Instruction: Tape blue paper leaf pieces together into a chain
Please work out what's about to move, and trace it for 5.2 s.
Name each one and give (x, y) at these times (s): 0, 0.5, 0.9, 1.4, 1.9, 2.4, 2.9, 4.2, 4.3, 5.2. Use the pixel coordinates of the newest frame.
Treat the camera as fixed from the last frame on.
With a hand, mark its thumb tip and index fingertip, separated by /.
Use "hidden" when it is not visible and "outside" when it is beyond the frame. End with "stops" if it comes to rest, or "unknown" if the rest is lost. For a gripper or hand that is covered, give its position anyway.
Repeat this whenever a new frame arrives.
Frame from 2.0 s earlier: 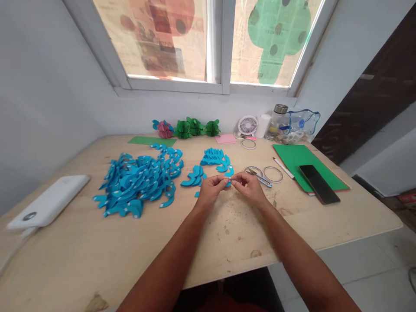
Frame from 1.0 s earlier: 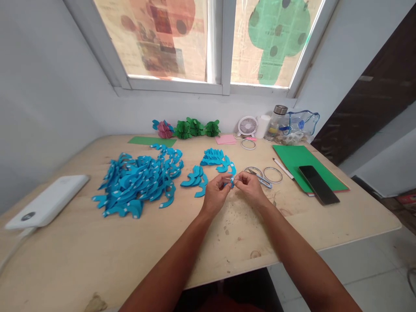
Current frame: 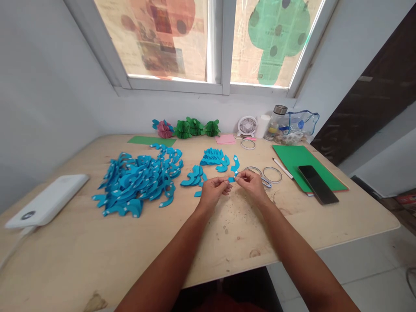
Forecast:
short chain of blue paper leaves: (233, 172) (234, 172) (234, 172) (234, 172) (234, 172) (232, 171) (231, 172) (228, 188) (229, 185) (234, 188)
thread snips: (263, 180) (263, 180) (263, 180) (263, 180) (263, 180) (263, 180) (263, 180) (254, 173) (254, 173) (270, 172)
left hand: (231, 182)/(231, 184) (234, 182)/(232, 185) (234, 183)/(233, 184) (232, 182)/(232, 186) (229, 182)/(230, 184) (229, 181)/(230, 183) (230, 181)/(229, 184) (225, 187)/(227, 180) (226, 188)/(228, 180) (231, 188)/(229, 180)
right hand: (235, 179)/(237, 181) (232, 183)/(233, 185) (233, 183)/(234, 185) (233, 184)/(234, 186) (233, 181)/(231, 184) (234, 177)/(234, 177) (233, 178)/(233, 184) (256, 175)/(256, 174) (257, 177)/(258, 175) (267, 174)/(269, 171)

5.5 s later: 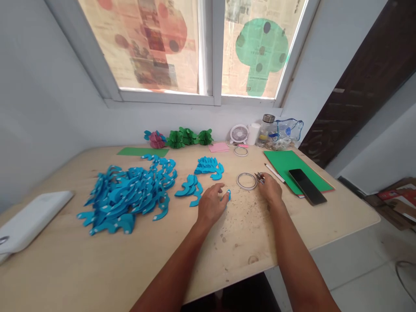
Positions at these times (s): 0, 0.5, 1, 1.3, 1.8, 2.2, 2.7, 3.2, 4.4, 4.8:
short chain of blue paper leaves: (229, 196) (223, 203) stops
thread snips: (260, 179) (241, 178) (219, 192) (241, 178) (243, 176) (242, 179) (243, 178) (235, 182) (257, 180) (251, 181)
thin white tape roll: (246, 181) (242, 169) (221, 181) (220, 184) (225, 181) (226, 177) (223, 176) (218, 175) (196, 180) (197, 180)
left hand: (226, 194)/(226, 186) (218, 183)/(218, 179) (214, 181)/(215, 177) (215, 181)/(216, 176) (220, 183)/(219, 177) (227, 190)/(226, 179) (223, 184)/(226, 177) (225, 188)/(225, 182) (205, 184)/(199, 167) (202, 176)/(198, 166)
right hand: (261, 183)/(260, 178) (242, 181)/(240, 168) (226, 196)/(217, 184) (235, 180)/(235, 175) (235, 179)/(236, 179) (235, 179)/(235, 180) (236, 178)/(236, 179) (227, 185)/(226, 189) (251, 185)/(251, 188) (244, 188)/(245, 189)

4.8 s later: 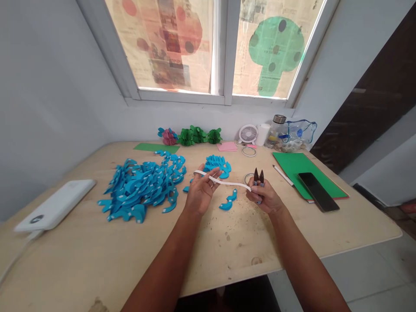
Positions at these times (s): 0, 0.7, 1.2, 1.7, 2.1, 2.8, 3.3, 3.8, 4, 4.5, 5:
thread snips: (259, 182) (253, 183) (253, 179) (247, 184) (248, 184) (248, 178) (242, 187) (241, 186) (241, 186) (239, 185) (237, 183)
thin white tape roll: (205, 178) (206, 184) (208, 184) (214, 185) (214, 186) (209, 186) stops
left hand: (210, 174)/(207, 164) (211, 177)/(210, 174) (216, 180)/(217, 169) (236, 186)/(238, 191) (239, 190)/(237, 189) (229, 181)/(231, 183) stops
right hand: (251, 189)/(252, 190) (246, 192)/(248, 192) (246, 184)/(248, 186) (240, 187)/(245, 192) (240, 186)/(246, 192) (245, 178)/(241, 180) (241, 179)/(237, 191) (240, 180)/(235, 189) (239, 180)/(235, 190) (238, 180)/(235, 190) (235, 184)/(234, 190)

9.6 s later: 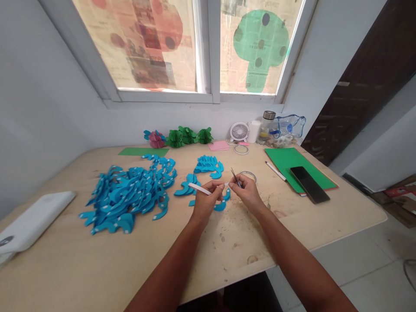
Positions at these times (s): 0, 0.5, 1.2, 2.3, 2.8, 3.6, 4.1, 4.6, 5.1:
left hand: (226, 186)/(225, 187) (224, 184)/(224, 187) (219, 181)/(219, 182) (220, 182)/(221, 183) (220, 181)/(221, 182) (220, 182)/(220, 183) (224, 185)/(223, 188) stops
right hand: (229, 184)/(231, 186) (227, 184)/(226, 182) (226, 185)/(227, 192) (226, 185)/(228, 193) (226, 184)/(228, 193) (225, 185)/(227, 189) (224, 187)/(226, 191) (225, 187)/(224, 190) (226, 185)/(228, 187)

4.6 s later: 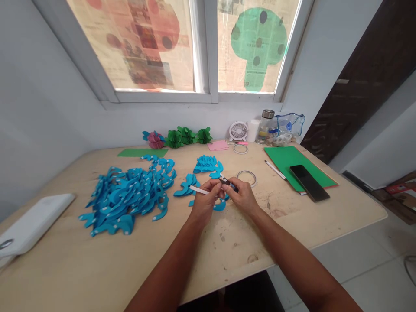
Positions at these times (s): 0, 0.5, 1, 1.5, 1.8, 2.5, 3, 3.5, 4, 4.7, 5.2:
thread snips: (229, 183) (232, 181) (233, 180) (235, 180) (239, 177) (253, 169) (251, 169) (250, 170) (266, 166) (263, 167) (251, 170)
thin white tape roll: (200, 190) (199, 189) (202, 190) (201, 191) (204, 191) (195, 183) (215, 177) (234, 178) (241, 176) (243, 176) (244, 176)
left hand: (223, 185)/(223, 187) (223, 184)/(224, 183) (226, 188)/(227, 185) (226, 187)/(227, 181) (227, 190)/(230, 179) (209, 180)/(211, 176) (204, 174)/(209, 165) (221, 177)/(226, 174) (233, 173)/(230, 170) unknown
right hand: (224, 187)/(223, 190) (225, 185)/(227, 187) (229, 186)/(229, 186) (229, 184)/(230, 186) (233, 181)/(234, 183) (245, 173)/(247, 176) (244, 173)/(245, 176) (245, 173)/(244, 176) (260, 167)/(257, 164) (257, 168)/(254, 165) (247, 174)/(246, 171)

